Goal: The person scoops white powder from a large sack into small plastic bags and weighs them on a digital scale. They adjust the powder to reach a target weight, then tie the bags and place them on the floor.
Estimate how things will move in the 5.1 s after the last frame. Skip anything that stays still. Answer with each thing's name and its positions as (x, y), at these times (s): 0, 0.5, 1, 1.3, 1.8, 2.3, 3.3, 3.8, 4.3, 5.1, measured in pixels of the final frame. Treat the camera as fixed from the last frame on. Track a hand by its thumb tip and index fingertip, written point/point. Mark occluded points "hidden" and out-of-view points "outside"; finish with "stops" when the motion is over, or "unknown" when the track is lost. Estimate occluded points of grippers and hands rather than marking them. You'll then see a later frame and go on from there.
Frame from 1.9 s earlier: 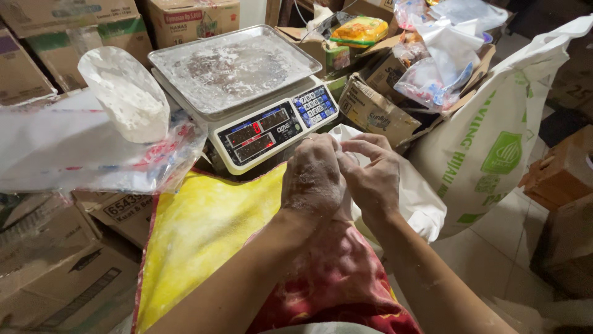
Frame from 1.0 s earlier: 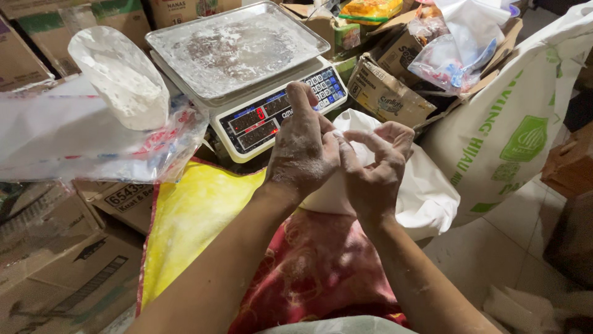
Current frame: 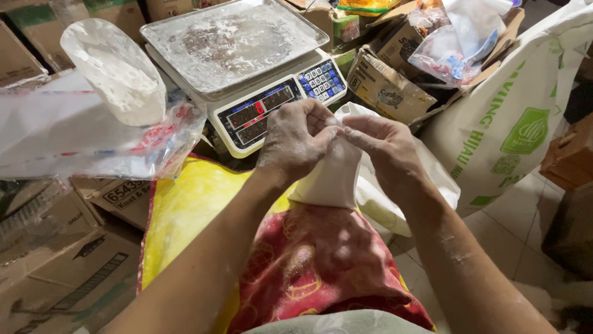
small plastic bag filled with white powder: (332, 173) (323, 173) (321, 171) (323, 167) (319, 169) (323, 165) (361, 150) (450, 192) (510, 259) outside
left hand: (338, 128)/(332, 125) (326, 121)/(318, 126) (335, 118)/(328, 119) (323, 128)/(329, 110) (314, 134)/(324, 129) (321, 133)/(335, 128) (376, 161)/(356, 130) (465, 170)/(444, 167) (529, 233)/(500, 229) outside
right hand: (348, 132)/(341, 123) (334, 135)/(340, 131) (331, 133)/(335, 134) (329, 114)/(335, 130) (325, 111)/(324, 129) (337, 99)/(338, 124) (361, 177)/(360, 141) (466, 188)/(450, 178) (518, 264)/(502, 253) outside

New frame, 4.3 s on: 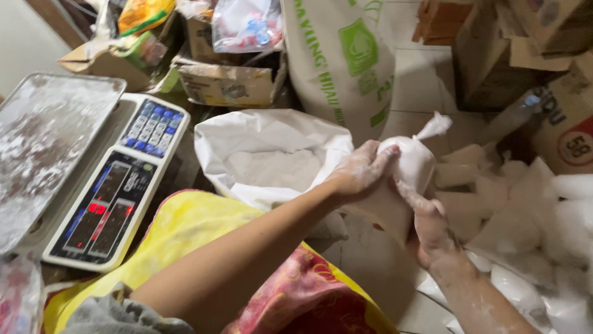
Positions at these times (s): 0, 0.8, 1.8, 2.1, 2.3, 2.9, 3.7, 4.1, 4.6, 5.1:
small plastic bag filled with white powder: (400, 178) (575, 215) hidden hidden hidden hidden hidden hidden hidden hidden
pack of clear plastic bags with red and blue print: (17, 297) (17, 297) (17, 297) (17, 297) (17, 297) (17, 297) (17, 297) outside (32, 327) (26, 322)
left hand: (395, 149)/(383, 152) (482, 271)/(477, 246) (436, 244)/(446, 231) (416, 245)/(439, 218) (375, 230)/(388, 220) (258, 238)/(263, 218) outside outside outside outside
right hand: (403, 183)/(395, 173) outside/(581, 222) (517, 211)/(517, 210) (508, 193)/(501, 217) (493, 193)/(485, 211) (360, 177)/(362, 173) (54, 279)/(49, 277) outside outside/(15, 291) outside

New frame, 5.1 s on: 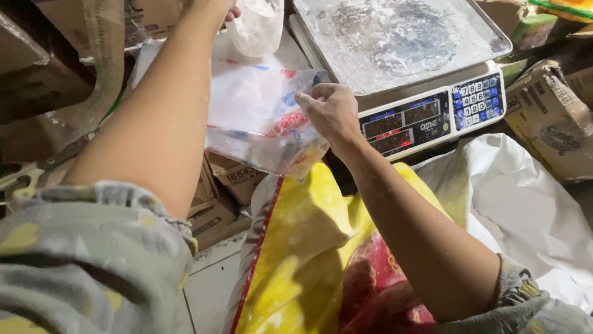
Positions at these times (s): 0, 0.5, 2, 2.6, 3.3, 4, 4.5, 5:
translucent plastic scoop: (256, 23) (246, 9) stops
small clear plastic bag: hidden hidden (304, 114) (408, 116) (564, 188) (493, 195) (492, 205) (496, 193)
pack of clear plastic bags with red and blue print: (239, 109) (232, 110) (211, 102) (227, 114) stops
left hand: outside/(229, 19) (232, 34)/(204, 20) (244, 91)/(234, 75) (374, 142)/(361, 136) (433, 194)/(420, 155) (489, 164)/(476, 169) (522, 180)/(495, 183) (487, 175)/(479, 177)
right hand: (300, 97)/(306, 104) (307, 117)/(290, 99) (330, 105)/(329, 111) (531, 114)/(489, 100) outside (545, 195)/(543, 192) (507, 199)/(499, 192) (539, 191)/(523, 188)

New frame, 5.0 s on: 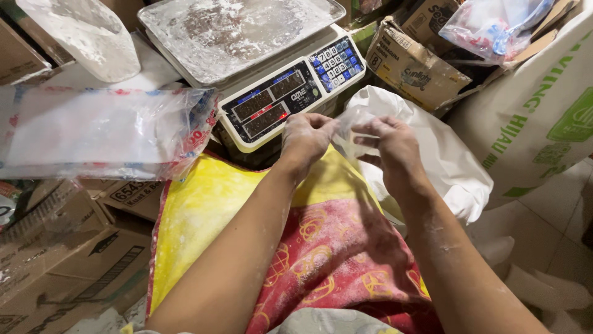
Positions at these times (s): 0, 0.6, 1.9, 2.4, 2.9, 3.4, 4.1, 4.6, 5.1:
translucent plastic scoop: (88, 37) (88, 37) (88, 37) (91, 40) (86, 40) (2, 4) outside outside outside
small clear plastic bag: (350, 135) (353, 130) (83, 112) (36, 100) (34, 107) (61, 111) (106, 85) (133, 84) (130, 53)
left hand: (338, 122)/(337, 127) (327, 110)/(327, 116) outside outside outside outside/(11, 56) (58, 27)/(77, 12) (86, 29)/(103, 11) outside
right hand: (375, 121)/(365, 124) (381, 115)/(367, 115) (112, 40)/(123, 45) (116, 35)/(150, 58) (111, 42)/(119, 52) outside outside outside outside

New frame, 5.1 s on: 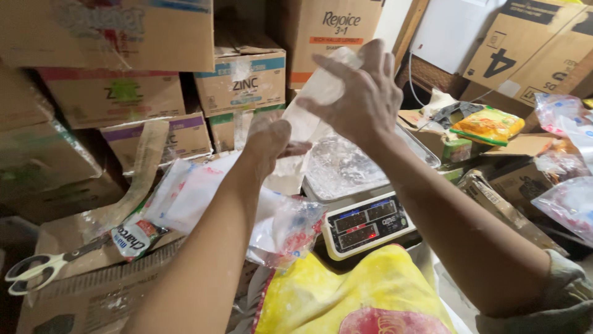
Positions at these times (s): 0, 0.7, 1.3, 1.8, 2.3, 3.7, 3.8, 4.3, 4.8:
translucent plastic scoop: (320, 95) (443, 154) (457, 198) (490, 245) (519, 309) hidden hidden hidden (454, 290)
small clear plastic bag: (289, 167) (351, 140) (358, 155) (362, 163) stops
left hand: (285, 126)/(290, 117) (348, 115)/(354, 100) (358, 122)/(350, 105) (452, 234)/(452, 214) (469, 286)/(444, 250) (421, 255)/(406, 242) (420, 254)/(405, 241) (427, 253)/(410, 240) (435, 258)/(414, 244)
right hand: (301, 108)/(320, 57) (469, 136)/(462, 149) (483, 183)/(462, 197) (521, 242)/(504, 248) (500, 305)/(569, 314) (423, 272)/(443, 275) (419, 270)/(434, 271) (422, 288)/(419, 287) (456, 295)/(448, 292)

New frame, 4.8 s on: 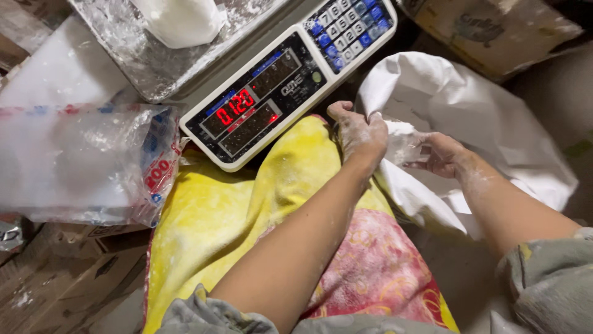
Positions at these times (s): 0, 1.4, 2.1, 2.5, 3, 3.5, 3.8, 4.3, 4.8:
translucent plastic scoop: (404, 144) (476, 136) (478, 94) outside outside outside outside outside outside
small clear plastic bag: (182, 20) (182, 20) (182, 20) (182, 20) outside outside stops
left hand: (373, 115)/(346, 103) (404, 128)/(387, 103) (373, 93)/(359, 67) outside outside outside outside outside outside
right hand: (412, 141)/(404, 140) (517, 151)/(505, 142) (545, 94)/(512, 93) outside outside outside outside outside outside

